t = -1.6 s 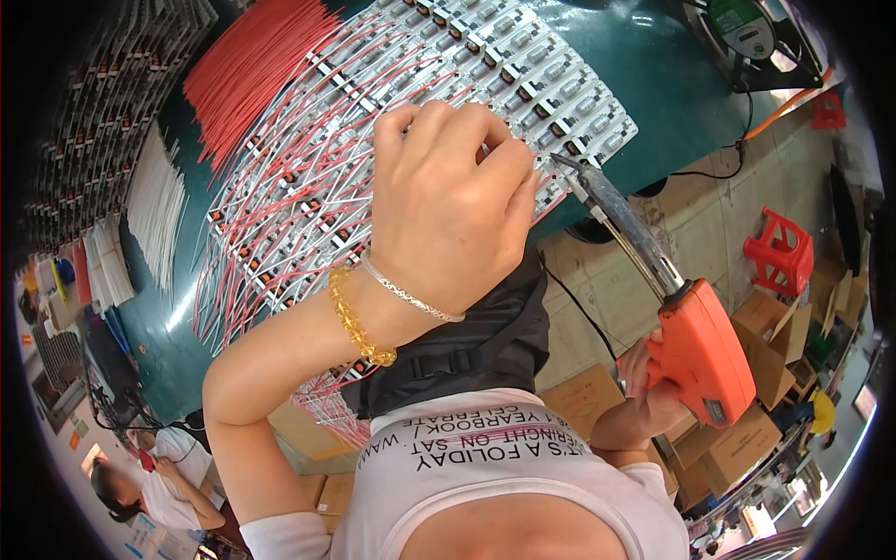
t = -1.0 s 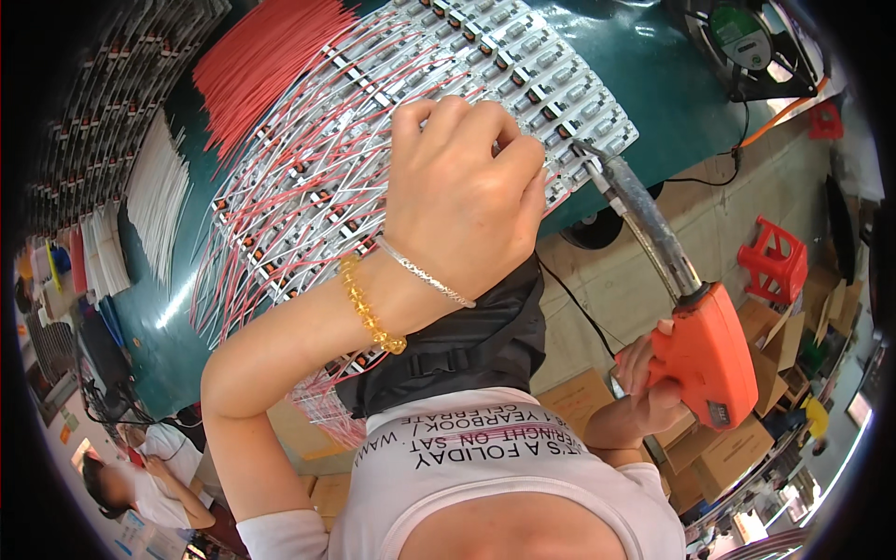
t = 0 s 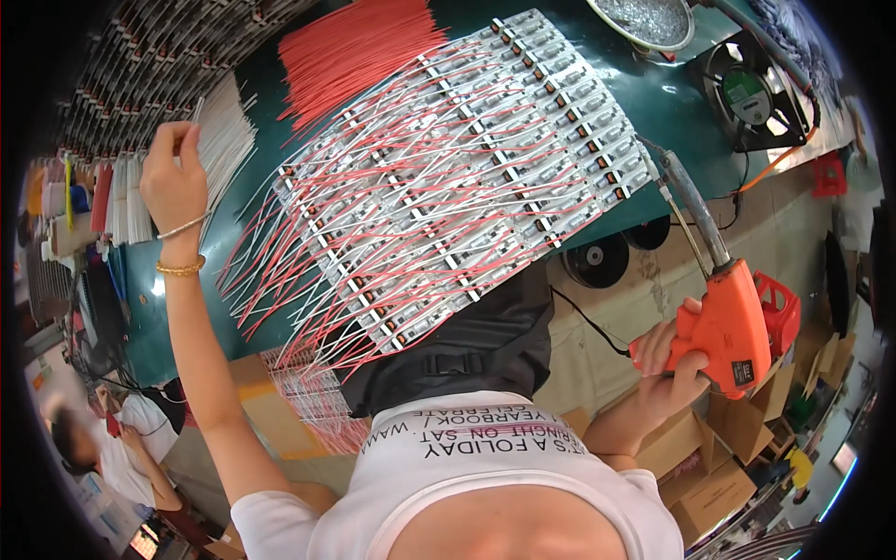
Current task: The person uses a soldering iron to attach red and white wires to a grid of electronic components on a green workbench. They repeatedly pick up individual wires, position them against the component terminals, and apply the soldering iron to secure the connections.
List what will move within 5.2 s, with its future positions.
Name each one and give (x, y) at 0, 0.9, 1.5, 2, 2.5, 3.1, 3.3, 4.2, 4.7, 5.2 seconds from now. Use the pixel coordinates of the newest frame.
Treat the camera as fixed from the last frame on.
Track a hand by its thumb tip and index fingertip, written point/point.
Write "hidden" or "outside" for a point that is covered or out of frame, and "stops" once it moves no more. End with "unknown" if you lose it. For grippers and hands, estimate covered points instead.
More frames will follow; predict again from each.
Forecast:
orange soldering gun: (734, 311) (684, 354) (705, 352) (728, 303) (744, 316) (736, 294) (716, 287) (740, 273) (744, 225) (739, 227)
component panel with red and white wires: (469, 175) (469, 175) (469, 175) (469, 175) (478, 178) (496, 188) (495, 184) (218, 361) (316, 358) (286, 392)
left hand: (195, 128)/(193, 132) (564, 215)/(561, 221) (568, 216)/(563, 222) (234, 121)/(222, 129) (356, 200)/(316, 164) (385, 234)/(338, 170) (385, 233)/(336, 169) (202, 454)/(192, 442) (290, 407)/(294, 407) (124, 378)/(125, 362)
right hand: (702, 361)/(688, 291) (656, 407)/(644, 365) (673, 404)/(664, 329) (708, 357)/(687, 289) (715, 368)/(697, 291) (708, 337)/(688, 271) (661, 315)/(659, 252) (706, 238)/(674, 259) (701, 210)/(679, 204) (681, 225)/(697, 192)

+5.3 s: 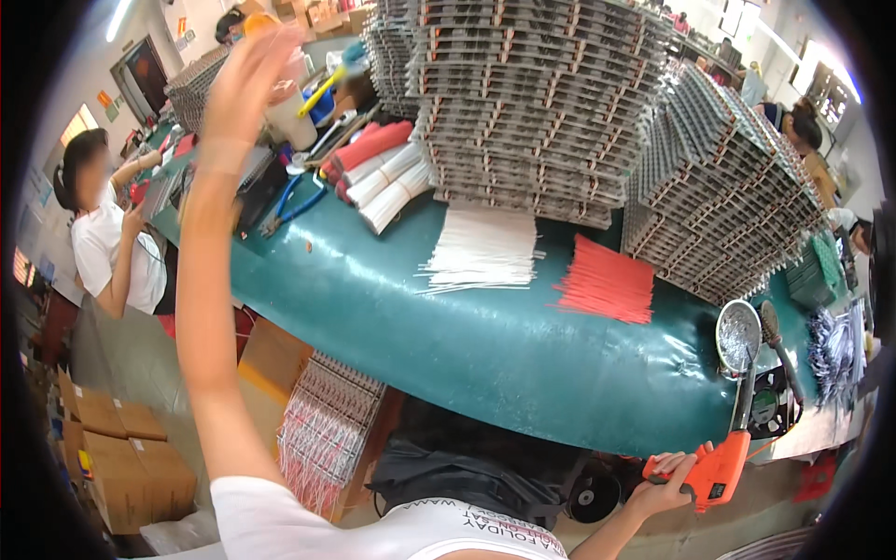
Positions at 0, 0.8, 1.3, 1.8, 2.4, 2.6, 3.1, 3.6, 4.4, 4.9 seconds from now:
orange soldering gun: (724, 462) (722, 508) (668, 484) (676, 450) (664, 498) (627, 484) (621, 482) (633, 480) (624, 511) (636, 496)
silver component panel: hidden (539, 295) (623, 402) (631, 389) stops
small bunch of white wires: hidden hidden hidden hidden (538, 347) (545, 353) (545, 355) (547, 348) (535, 372) (536, 372)
left hand: (272, 48)/(281, 42) (309, 310)/(347, 273) (561, 455)/(564, 441) (482, 264)/(483, 254) (531, 346)/(522, 346) (539, 357)/(530, 354) (540, 356)/(531, 355) (540, 352)/(532, 351) (528, 378)/(521, 378) (529, 378)/(526, 376)
right hand: (690, 453)/(705, 438) (695, 496)/(712, 483) (636, 469)/(650, 463) (658, 449)/(674, 448) (619, 513)/(637, 478) (584, 509)/(596, 478) (580, 503)/(589, 477) (598, 505)/(603, 468) (565, 523)/(569, 510) (595, 515)/(599, 483)

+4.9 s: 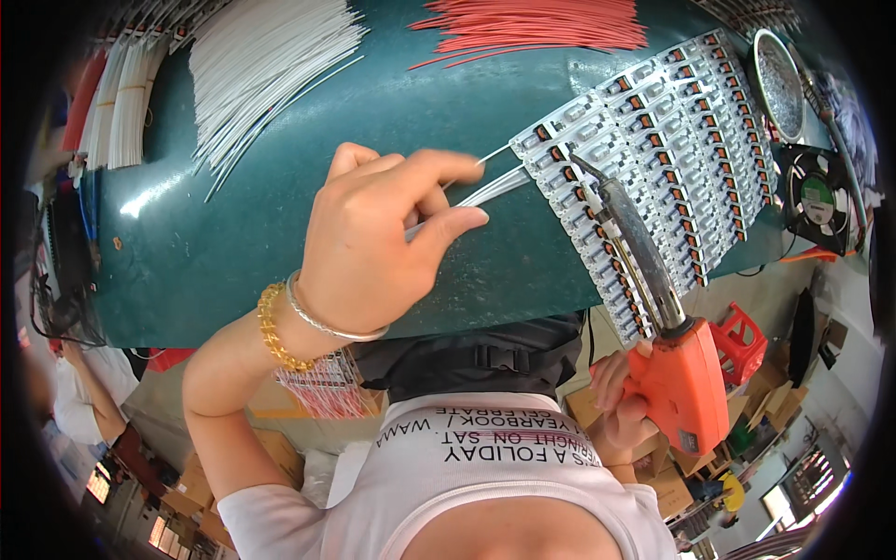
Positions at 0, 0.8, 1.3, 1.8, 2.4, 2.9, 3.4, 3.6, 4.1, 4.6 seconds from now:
orange soldering gun: (689, 368) (668, 368) (676, 370) (687, 379) (672, 381) (688, 388) (676, 388) (666, 388) (682, 393) (667, 389)
small bunch of white wires: (473, 197) (493, 204) (493, 202) (497, 219) (490, 211) (484, 203) (499, 245) stops
left hand: (465, 213)/(456, 214) (485, 210)/(471, 225) (485, 206)/(471, 221) (490, 228)/(488, 225) unknown
right hand: (635, 406)/(635, 337) (603, 388)/(594, 384) (601, 381)/(602, 364) (633, 423)/(643, 343) (602, 401)/(603, 377) (642, 428)/(649, 343) (607, 398)/(610, 384) (600, 403)/(606, 390) (610, 422)/(635, 366) (599, 400)/(595, 386)

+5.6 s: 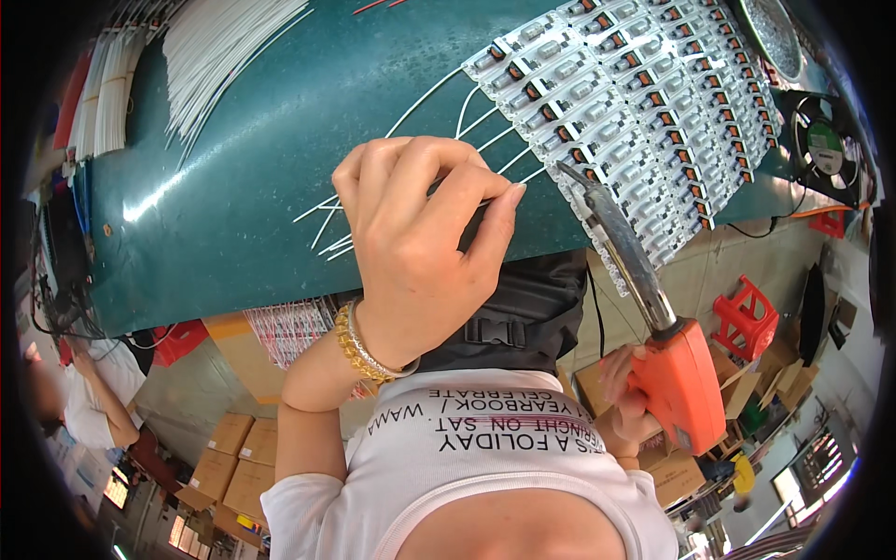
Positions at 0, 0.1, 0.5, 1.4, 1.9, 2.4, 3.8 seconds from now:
orange soldering gun: (682, 368) (688, 370) (709, 344) (718, 345) (714, 349) (690, 376) (679, 372)
small bunch of white wires: (472, 157) (473, 154) (423, 178) stops
bunch of white wires: hidden hidden hidden hidden (371, 91) (456, 230) (463, 237)
right hand: (619, 373)/(607, 359) (624, 377)/(611, 360) (661, 381)/(662, 320) (668, 378)/(678, 307) (670, 371)/(673, 314) (632, 415)/(649, 346) (631, 409)/(612, 377)

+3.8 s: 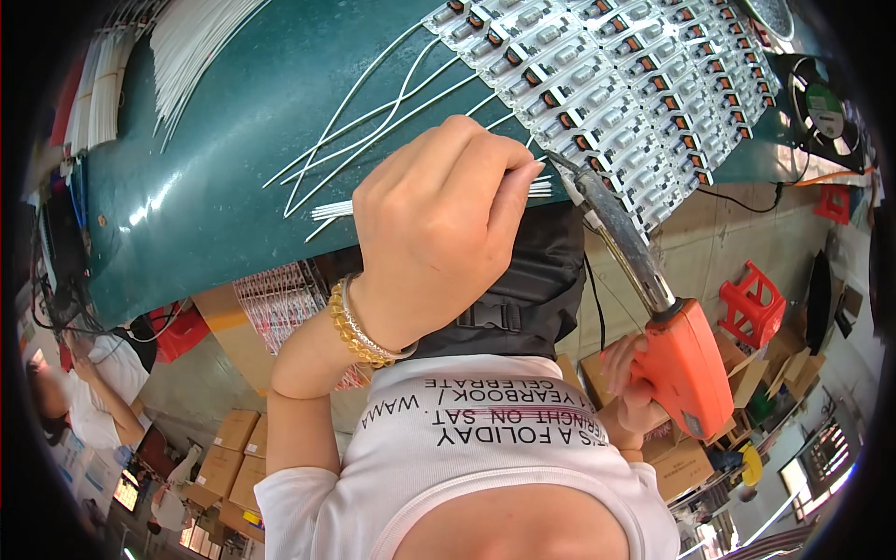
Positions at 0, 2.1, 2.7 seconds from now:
orange soldering gun: (683, 350) (694, 371) (682, 374)
bunch of white wires: (434, 199) (450, 217) (467, 225)
left hand: (507, 163)/(507, 162) (519, 187)/(518, 187) (536, 205)/(539, 202)
right hand: (632, 391)/(612, 357) (641, 411)/(655, 329) (638, 401)/(613, 382)

